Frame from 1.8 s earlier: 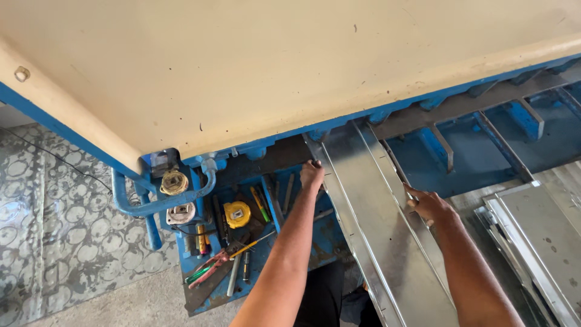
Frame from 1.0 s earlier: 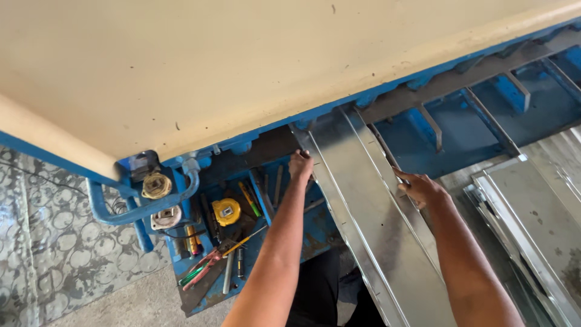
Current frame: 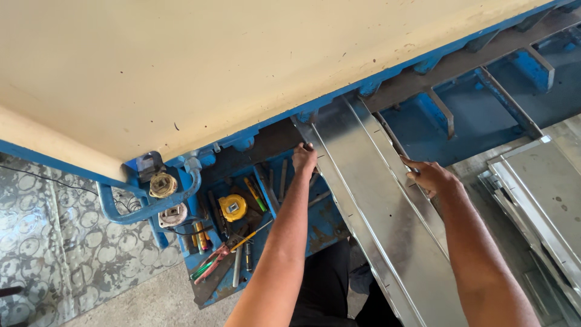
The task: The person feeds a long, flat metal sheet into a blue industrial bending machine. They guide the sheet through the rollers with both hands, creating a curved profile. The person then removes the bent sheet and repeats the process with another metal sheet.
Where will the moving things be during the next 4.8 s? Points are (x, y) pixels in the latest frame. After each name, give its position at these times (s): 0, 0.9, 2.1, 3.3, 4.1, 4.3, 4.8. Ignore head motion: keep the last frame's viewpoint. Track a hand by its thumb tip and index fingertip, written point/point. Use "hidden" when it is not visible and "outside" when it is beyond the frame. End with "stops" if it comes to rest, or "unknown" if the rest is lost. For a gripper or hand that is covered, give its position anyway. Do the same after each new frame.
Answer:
long ribbed shiny metal sheet: (383, 209) (386, 216) (387, 214) (386, 216) (382, 213) (374, 208) (369, 182)
left hand: (311, 143)/(303, 143) (308, 143)/(301, 143) (308, 142)/(301, 144) (307, 141)/(303, 144) (343, 216)/(338, 216) (333, 197)/(331, 196) (318, 158)/(314, 157)
right hand: (407, 175)/(402, 156) (407, 176)/(401, 156) (404, 175)/(404, 150) (403, 174)/(403, 150) (400, 173)/(399, 148) (393, 159)/(394, 142) (389, 140)/(388, 129)

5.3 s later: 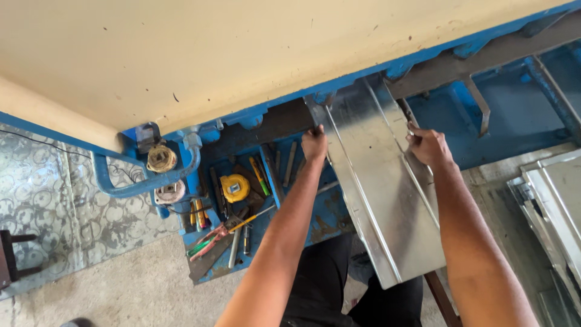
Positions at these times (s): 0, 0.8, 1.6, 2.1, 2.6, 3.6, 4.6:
left hand: (321, 124)/(319, 129) (319, 125)/(315, 132) (319, 124)/(316, 129) (318, 125)/(316, 131) (320, 126)/(317, 131) (317, 125)/(313, 129) (322, 141)/(317, 145)

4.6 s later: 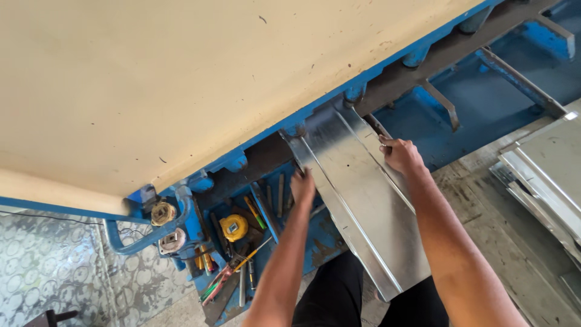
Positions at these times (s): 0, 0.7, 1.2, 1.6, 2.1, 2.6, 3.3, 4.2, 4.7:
long ribbed shiny metal sheet: (361, 195) (359, 184) (351, 174) (344, 168) stops
left hand: (308, 168)/(306, 173) (319, 188)/(322, 191) (308, 168)/(311, 171) (304, 165)/(306, 167) (303, 164)/(293, 153) stops
right hand: (381, 148)/(380, 138) (392, 169)/(400, 154) (398, 236)/(397, 184) (392, 208)/(391, 170) (390, 207)/(392, 165) (391, 205)/(394, 163) stops

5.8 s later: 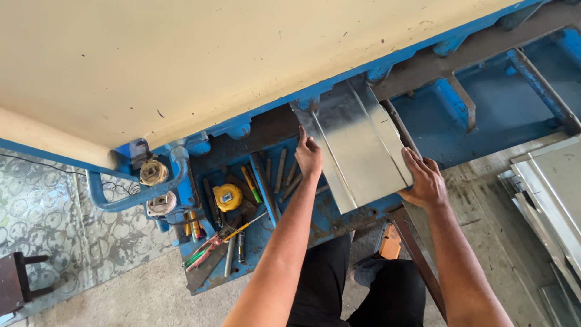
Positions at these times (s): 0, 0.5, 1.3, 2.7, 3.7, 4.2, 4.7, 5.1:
long ribbed shiny metal sheet: (352, 145) (353, 145) (354, 146) (344, 121) (343, 112) stops
left hand: (309, 140)/(300, 126) (311, 137)/(300, 137) (310, 137)/(300, 138) (317, 153)/(321, 157) (313, 130)/(315, 133) stops
right hand: (395, 188)/(406, 149) (395, 188)/(405, 148) (398, 186)/(407, 147) (386, 144)/(392, 122) (379, 126)/(387, 104) stops

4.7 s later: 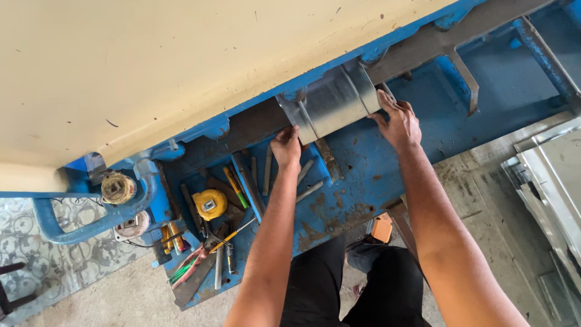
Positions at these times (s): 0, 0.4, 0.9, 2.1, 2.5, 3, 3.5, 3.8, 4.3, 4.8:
left hand: (296, 126)/(298, 126) (296, 126)/(299, 127) (296, 126)/(299, 126) (298, 126)/(300, 127) (298, 126)/(300, 127) (298, 127)/(300, 128) (297, 126)/(300, 127) (297, 126)/(300, 128) (296, 125)/(298, 129) (321, 135)/(309, 132)

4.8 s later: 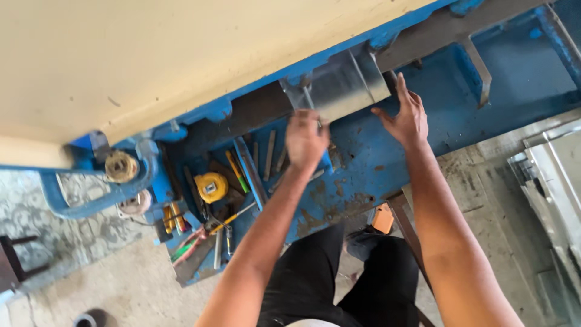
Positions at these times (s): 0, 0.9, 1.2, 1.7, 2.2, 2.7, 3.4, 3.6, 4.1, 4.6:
long ribbed metal sheet with dark stains: (546, 161) (546, 161) outside outside outside outside outside outside outside outside
left hand: (326, 119)/(315, 115) (355, 194)/(342, 185) (380, 234)/(367, 219) (378, 269)/(364, 262) (386, 275)/(384, 266) (407, 238)/(405, 236) (446, 270)/(440, 261) (458, 269)/(448, 252) (502, 260)/(475, 252) (484, 314)/(475, 267)
right hand: (373, 109)/(403, 71) (490, 177)/(501, 174) (530, 158)/(558, 151) (439, 180)/(436, 176) (423, 257)/(433, 247) outside outside outside outside outside

